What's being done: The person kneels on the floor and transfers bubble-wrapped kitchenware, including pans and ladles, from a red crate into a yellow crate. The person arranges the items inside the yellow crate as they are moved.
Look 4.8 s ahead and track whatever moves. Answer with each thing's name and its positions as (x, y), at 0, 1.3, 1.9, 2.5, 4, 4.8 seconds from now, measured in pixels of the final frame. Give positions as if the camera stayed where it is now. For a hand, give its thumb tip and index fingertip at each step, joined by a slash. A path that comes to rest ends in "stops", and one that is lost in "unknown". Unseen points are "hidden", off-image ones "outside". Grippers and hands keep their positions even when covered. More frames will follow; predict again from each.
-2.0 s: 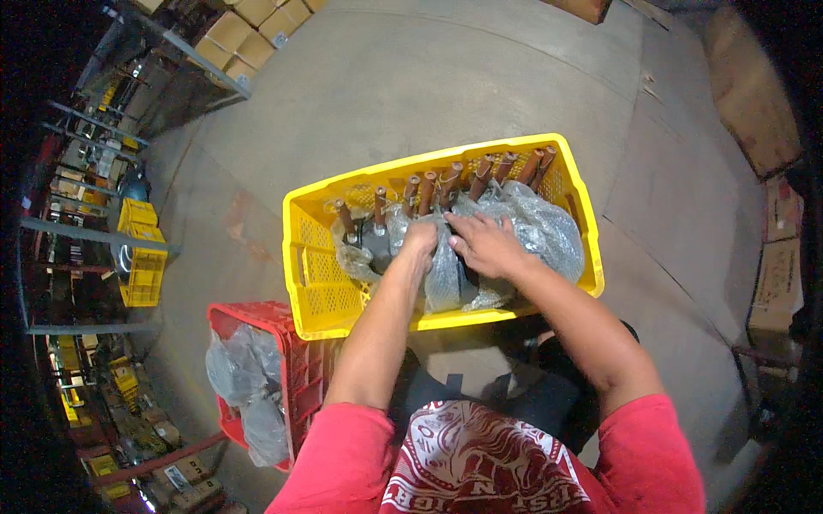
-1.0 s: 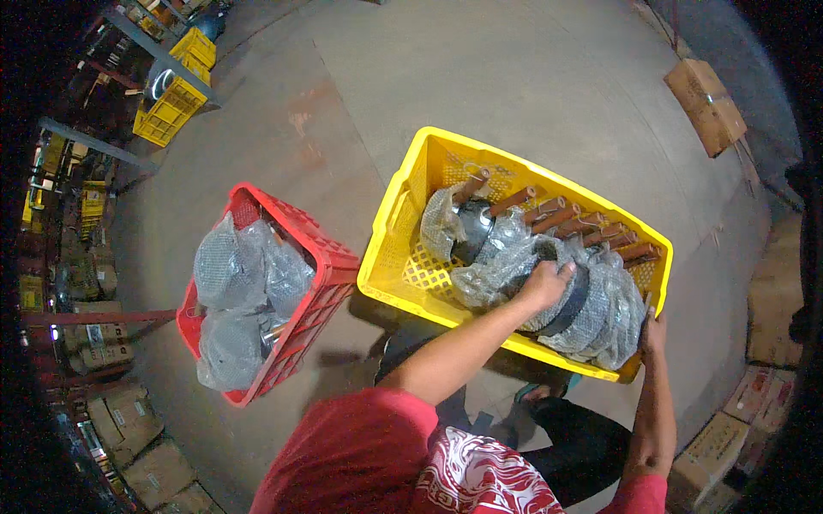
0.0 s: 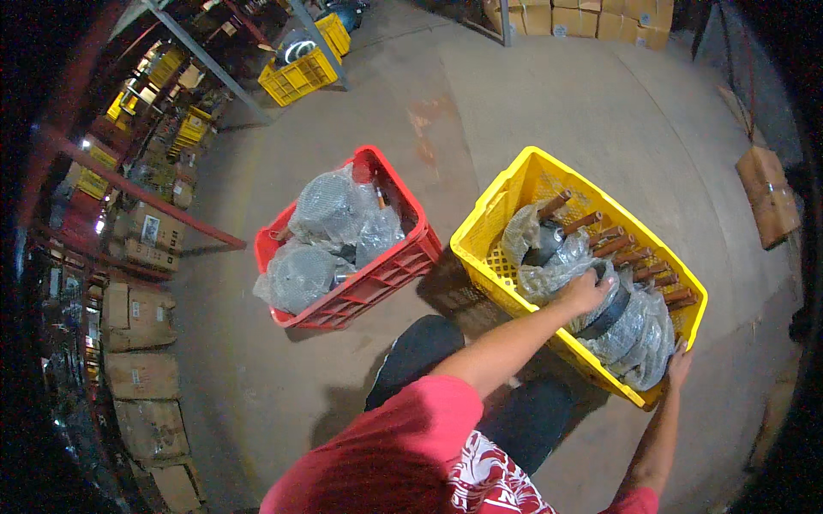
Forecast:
bubble-wrapped pan with wooden handle: (300, 278) (300, 273) (280, 189) (573, 266) (575, 252) (575, 252)
left hand: (610, 279)/(591, 280) (278, 271)/(282, 278) (240, 234)/(240, 217) (557, 287)/(564, 284) (343, 224)/(364, 243) (317, 214)/(334, 218)
right hand: (685, 339)/(688, 343) (689, 347)/(686, 354) (687, 347)/(688, 352) (683, 345)/(685, 353) (561, 292)/(572, 274) unknown

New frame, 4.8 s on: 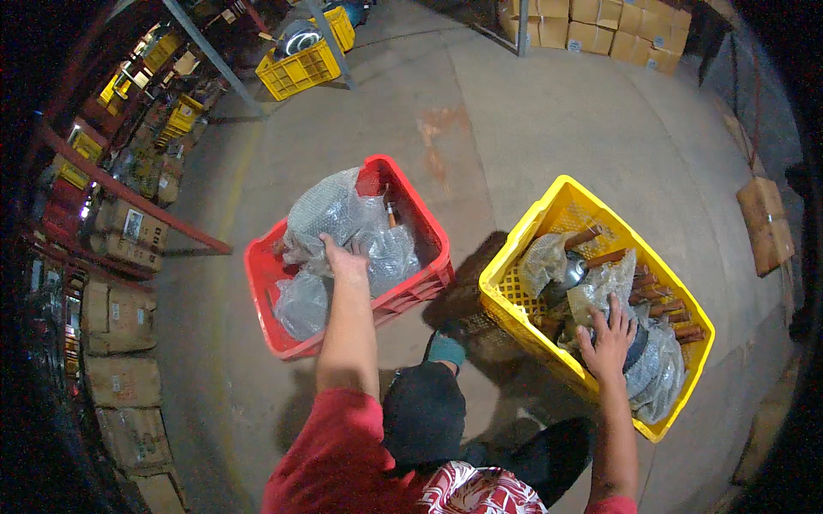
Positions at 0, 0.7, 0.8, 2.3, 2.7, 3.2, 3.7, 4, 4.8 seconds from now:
bubble-wrapped pan with wooden handle: (323, 216) (397, 190) (429, 198) (569, 300) (580, 303) (578, 290) stops
bubble-wrapped pan with wooden handle: hidden hidden hidden (340, 232) (340, 232) (340, 232) (340, 232) (339, 231) (332, 212)
left hand: (319, 229)/(336, 233) (303, 151)/(330, 141) (357, 143)/(386, 138) (568, 271)/(554, 270) (586, 277)/(576, 280) (588, 305)/(587, 297) (350, 248)/(355, 256) (335, 237)/(350, 247) (320, 223)/(329, 215)

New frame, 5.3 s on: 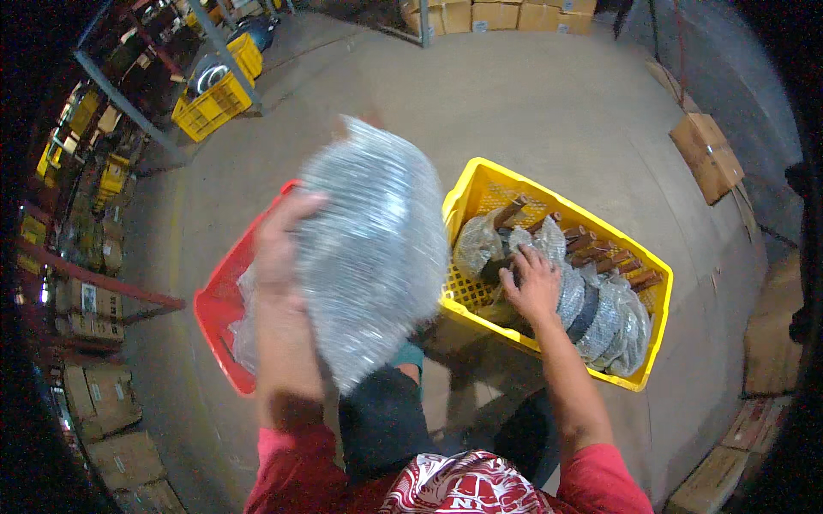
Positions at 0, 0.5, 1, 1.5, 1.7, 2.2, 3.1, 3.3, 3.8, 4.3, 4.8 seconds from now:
bubble-wrapped pan with wooden handle: (370, 244) (472, 252) (482, 267) (484, 277) (484, 280) (498, 263) (495, 271) stops
bubble-wrapped pan with wooden handle: hidden (279, 268) (279, 268) (279, 268) (279, 268) (279, 268) (280, 267) (277, 263) (243, 248) (405, 235) (428, 268)
left hand: (308, 181)/(331, 171) (469, 203)/(474, 206) (491, 231)/(484, 233) (500, 238)/(494, 241) (502, 242)/(491, 243) (497, 224)/(507, 234) (275, 289)/(287, 290) (266, 275)/(281, 268) (225, 282)/(231, 262) (349, 215)/(367, 219) (404, 250)/(405, 240)
right hand: (506, 274)/(517, 255) (511, 271)/(514, 254) (516, 270)/(522, 250) (513, 274)/(518, 256) (508, 275)/(514, 259) (493, 264)/(505, 241) (497, 268)/(506, 244) (497, 267)/(506, 244) (495, 268)/(505, 245) (494, 258)/(505, 242) (468, 213)/(465, 203)

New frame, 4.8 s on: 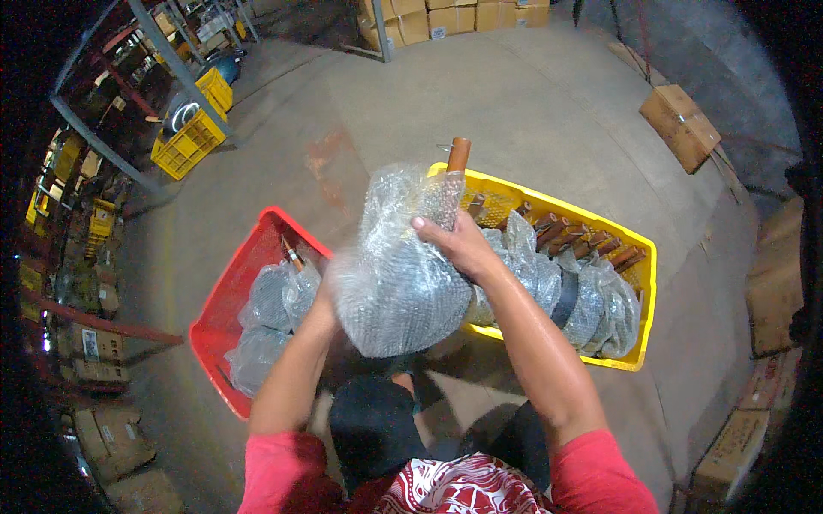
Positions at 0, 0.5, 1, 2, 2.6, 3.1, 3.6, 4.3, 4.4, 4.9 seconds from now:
bubble-wrapped pan with wooden handle: (401, 276) (382, 249) (396, 248) (442, 264) (456, 265) (442, 264) stops
small bubble-wrapped saucepan with wooden handle: (257, 359) (257, 359) (257, 359) (257, 359) (257, 359) (257, 359) (261, 355) (217, 295) (220, 283) (461, 124)
left hand: (370, 261)/(371, 252) (324, 276)/(326, 235) (385, 179)/(391, 188) (441, 232)/(429, 241) (464, 234)/(448, 236) (255, 348)/(233, 353) (254, 349)/(239, 345) (197, 281)/(175, 277) (193, 266)/(167, 261) (436, 202)/(432, 196)
right hand: (422, 217)/(423, 208) (428, 185)/(390, 182) (451, 280)/(435, 289) (637, 311)/(656, 299) (649, 307)/(663, 296) (652, 310)/(665, 303) (651, 310)/(664, 303) (642, 313)/(659, 305) stops

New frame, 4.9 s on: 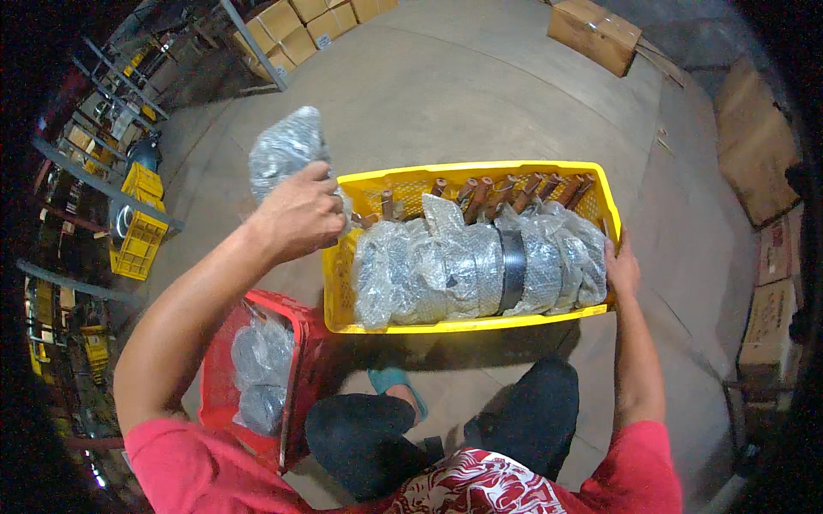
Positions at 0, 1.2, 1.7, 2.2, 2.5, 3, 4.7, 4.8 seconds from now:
small bubble-wrapped saucepan with wooden handle: (291, 157) (337, 161) (343, 142) (340, 141) (328, 148) (336, 191) (624, 198) (620, 201)
left hand: (326, 230)/(321, 225) (352, 234)/(350, 232) (364, 228)/(357, 223) (365, 198)/(344, 189) (299, 131)/(287, 152) (264, 178)/(295, 179) (577, 285)/(575, 264) (572, 284)/(571, 264)
right hand: (609, 244)/(625, 228) (608, 246)/(627, 231) (608, 246)/(627, 233) (609, 242)/(626, 234) (602, 282)/(608, 279) (519, 336)/(510, 339) (639, 196)/(655, 182) (630, 211)/(651, 202)

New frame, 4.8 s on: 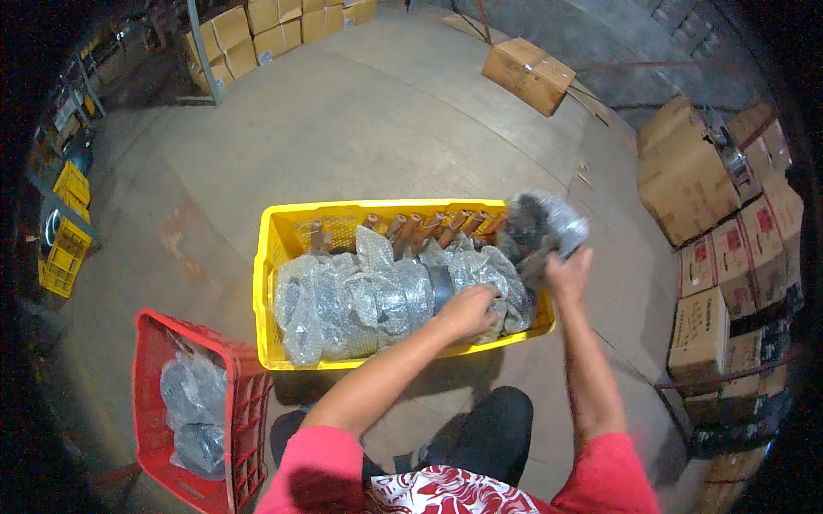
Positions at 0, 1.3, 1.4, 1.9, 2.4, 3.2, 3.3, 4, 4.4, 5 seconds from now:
small bubble-wrapped saucepan with wooden handle: (543, 235) (561, 241) (556, 238) (552, 240) (529, 257) (553, 250) (554, 249) (524, 218) (534, 214) (540, 227)
left hand: (499, 314)/(496, 295) (490, 330)/(491, 309) (489, 332)/(491, 310) (487, 336)/(491, 312) (487, 337)/(484, 318) (487, 227)/(501, 213) (486, 227)/(500, 212) (465, 226)/(474, 207) (457, 234)/(470, 210) (452, 230)/(470, 212)
right hand: (554, 245)/(573, 235) (570, 272)/(590, 233) (567, 267)/(585, 232) (565, 267)/(570, 228) (528, 288)/(548, 270) (554, 285)/(580, 251) (555, 284)/(581, 250) (523, 247)/(538, 208) (551, 250)/(550, 205) (563, 261)/(566, 214)

